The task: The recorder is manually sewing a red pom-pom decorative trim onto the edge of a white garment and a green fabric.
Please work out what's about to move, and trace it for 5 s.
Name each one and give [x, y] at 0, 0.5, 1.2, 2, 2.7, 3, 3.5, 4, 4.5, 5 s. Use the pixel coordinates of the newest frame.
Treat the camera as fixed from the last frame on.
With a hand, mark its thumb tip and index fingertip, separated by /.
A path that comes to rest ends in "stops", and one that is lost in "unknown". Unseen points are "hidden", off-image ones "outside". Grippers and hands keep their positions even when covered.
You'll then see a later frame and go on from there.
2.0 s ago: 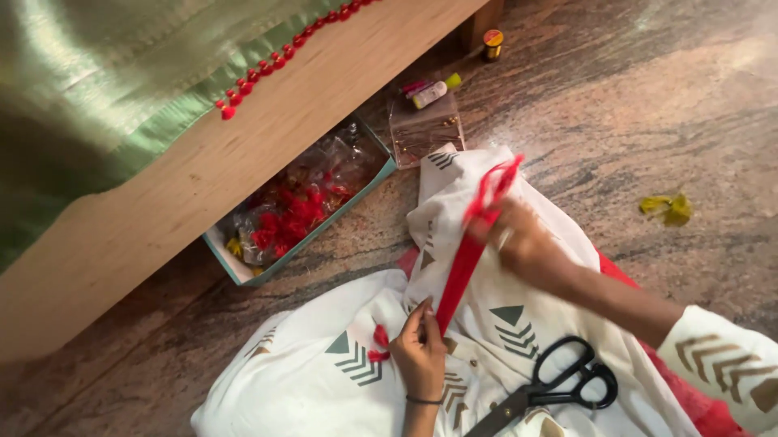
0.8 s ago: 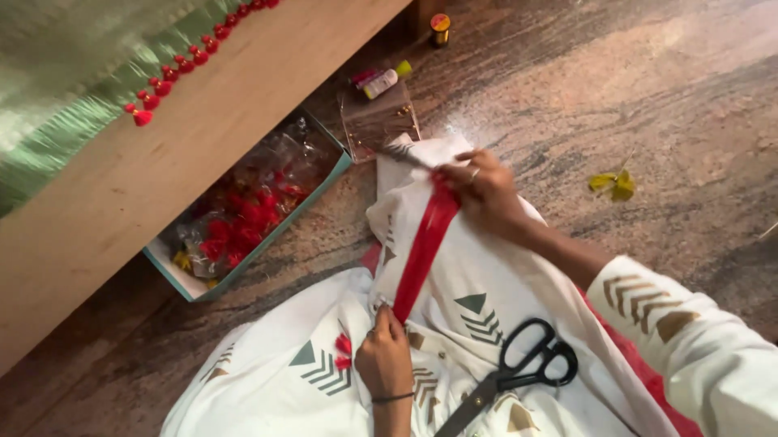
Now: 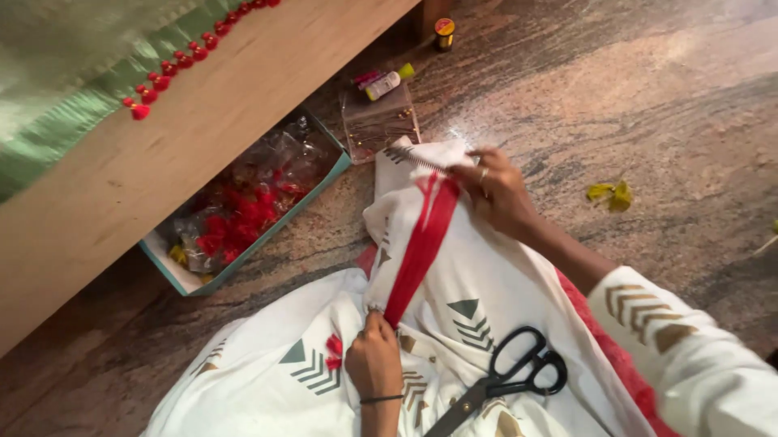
red thread bundle: [421, 249] [416, 251] [416, 243] [431, 201] [456, 186] [446, 208] [430, 236] [416, 247] stops
brown comb: [432, 165] hidden hidden [538, 190] [544, 160] hidden hidden hidden [408, 261] [455, 225]
left hand: [380, 318]/[381, 322] [380, 316]/[379, 322] [376, 315]/[372, 315] [425, 112]/[428, 108] [439, 235]/[448, 235] [424, 274]/[434, 272] [389, 302]/[399, 287] [356, 312]/[356, 292] [364, 313]/[364, 299] [367, 313]/[366, 301]
right hand: [457, 189]/[441, 180] [453, 195]/[440, 192] [471, 189]/[463, 178] [537, 195]/[534, 192] [553, 188]/[550, 190] [467, 201]/[469, 198] [482, 193]/[470, 181] [484, 191]/[480, 187] [459, 254]/[453, 246] [481, 229]/[478, 224]

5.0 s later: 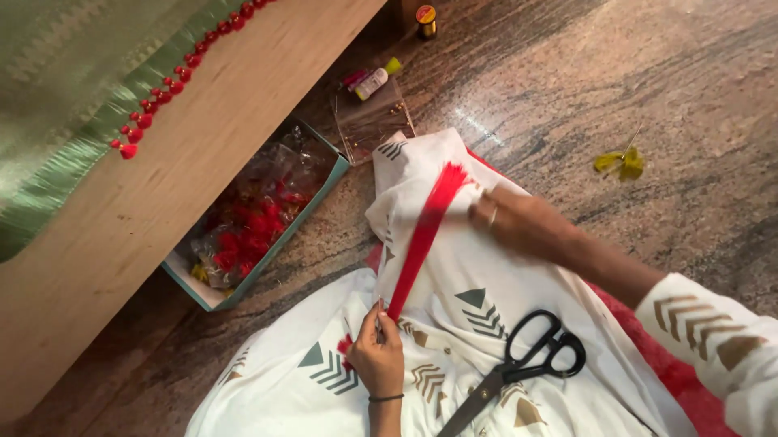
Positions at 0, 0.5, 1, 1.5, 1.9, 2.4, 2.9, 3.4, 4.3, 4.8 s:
red thread bundle: [422, 240] [421, 241] [422, 237] [428, 220] [450, 88] [472, 152] [439, 227] [420, 238] [415, 251] [407, 250]
brown comb: [459, 218] [489, 148] [505, 262] [513, 286] [499, 297] [533, 196] [488, 186] [489, 155] [463, 205] [441, 209]
sewing needle: hidden hidden hidden hidden outside [423, 182] hidden hidden hidden hidden
left hand: [381, 313]/[379, 301] [383, 316]/[381, 305] [387, 313]/[385, 301] [395, 250]/[401, 240] outside [426, 192]/[441, 188] [400, 283]/[412, 283] [365, 306]/[375, 295] [360, 309]/[364, 293] [347, 313]/[349, 301]
right hand: [485, 220]/[483, 216] [515, 160]/[510, 157] [491, 276]/[497, 261] [502, 304]/[492, 285] [525, 319]/[505, 287] [540, 233]/[537, 221] [509, 198]/[511, 204] [508, 178]/[506, 174] [469, 212]/[451, 185] [484, 220]/[453, 190]

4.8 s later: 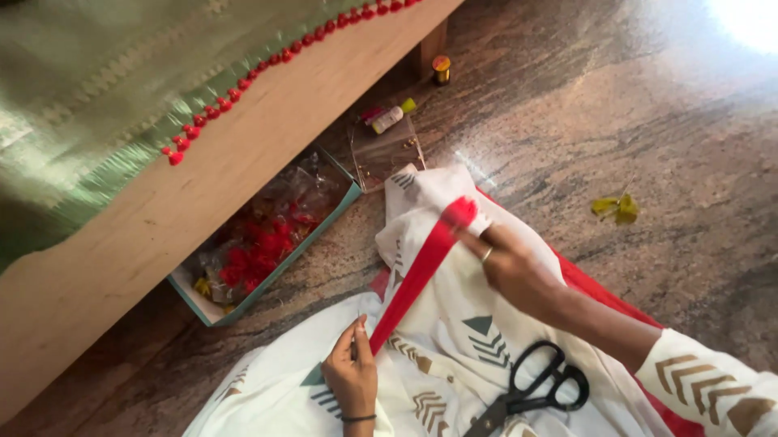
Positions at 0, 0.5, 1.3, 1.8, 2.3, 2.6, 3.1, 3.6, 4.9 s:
red thread bundle: [421, 269] [426, 267] [422, 267] [424, 264] [425, 263] [423, 265] [306, 260] [289, 240] [271, 244]
brown comb: [462, 228] [490, 215] [471, 238] [522, 193] [518, 192] [490, 378] outside stops
left hand: [359, 328]/[360, 317] [364, 328]/[364, 317] [365, 328]/[366, 320] [367, 329]/[368, 322] [363, 331]/[367, 323] [340, 306]/[351, 294] [283, 262]/[274, 248] [199, 201]/[208, 195] [184, 211]/[206, 217]
right hand: [497, 243]/[470, 213] [503, 235]/[478, 214] [490, 263]/[457, 250] [518, 221]/[501, 202] [539, 217]/[532, 196] [497, 333]/[491, 328] [286, 247]/[277, 242] [258, 218]/[254, 215] [228, 211]/[224, 205]

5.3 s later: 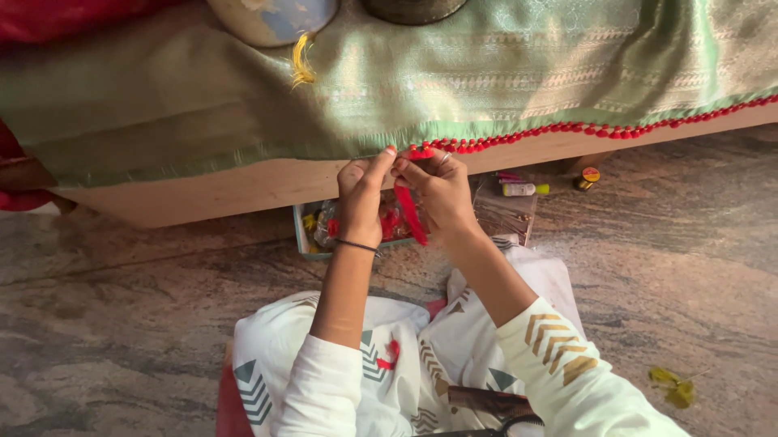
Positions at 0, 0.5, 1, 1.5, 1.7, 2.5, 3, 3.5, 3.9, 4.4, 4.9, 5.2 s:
red thread bundle: [410, 211] [421, 213] [414, 212] [401, 202] [410, 202] [413, 216] [412, 210] [412, 187] [430, 94] [431, 75] [455, 79] [525, 259]
sewing needle: hidden [402, 167] [398, 167] [396, 145] [391, 129] [401, 120] [409, 114] [428, 88] hidden hidden hidden hidden
left hand: [388, 151]/[394, 166] [385, 150]/[387, 161] [383, 152]/[382, 169] [387, 153]/[395, 160] [384, 151]/[391, 157] [416, 154]/[411, 132] [401, 151]/[412, 146] [400, 158]/[410, 159] [394, 168]/[415, 157] [395, 166]/[418, 156] [410, 163]/[416, 157] [412, 178]/[404, 151]
right hand: [402, 162]/[401, 157] [408, 173]/[409, 170] [405, 175]/[405, 171] [407, 161]/[409, 155] [429, 174]/[428, 165] [411, 134]/[410, 127] [405, 106]/[407, 105] [422, 91]/[424, 91] outside [495, 70]/[490, 75] [512, 215]/[507, 225] [526, 324]/[522, 333]

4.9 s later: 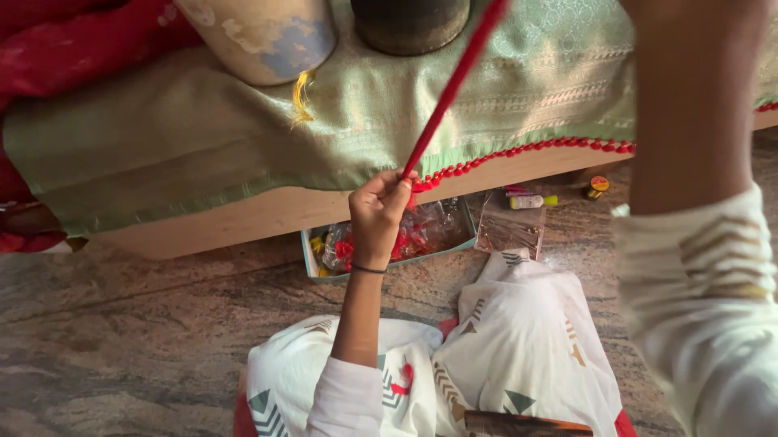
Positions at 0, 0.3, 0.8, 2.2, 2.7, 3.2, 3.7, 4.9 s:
red thread bundle: [447, 97] [526, 276] [423, 254] [422, 229] [420, 183] [418, 220] [402, 225] [412, 237]
brown comb: [526, 426] [526, 426] [526, 426] [526, 426] [526, 426] [526, 426] outside [496, 266]
left hand: [407, 180]/[414, 173] [410, 195]/[401, 168] [405, 195]/[388, 193] [405, 182]/[412, 195] [400, 206]/[380, 183] [397, 179]/[406, 185] stops
right hand: [511, 232]/[506, 242] [529, 343]/[527, 352] [424, 361]/[421, 366] [406, 206]/[401, 204] [406, 189]/[396, 196] [433, 235]/[429, 216] outside/[510, 418] [462, 212]/[431, 186]

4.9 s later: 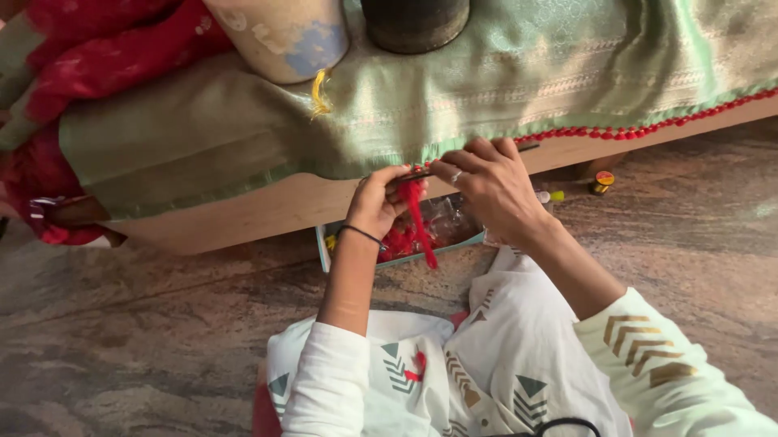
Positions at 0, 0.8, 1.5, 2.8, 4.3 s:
brown comb: [468, 163] [480, 214] [467, 196] [453, 347] [453, 347]
left hand: [400, 168]/[408, 170] [405, 168]/[413, 169] [409, 169]/[417, 168] [416, 187]/[418, 187] [409, 183]/[410, 185]
right hand: [462, 187]/[433, 163] [474, 209]/[466, 205] [451, 192]/[438, 192] [416, 168]/[410, 178] [349, 95]/[343, 85]

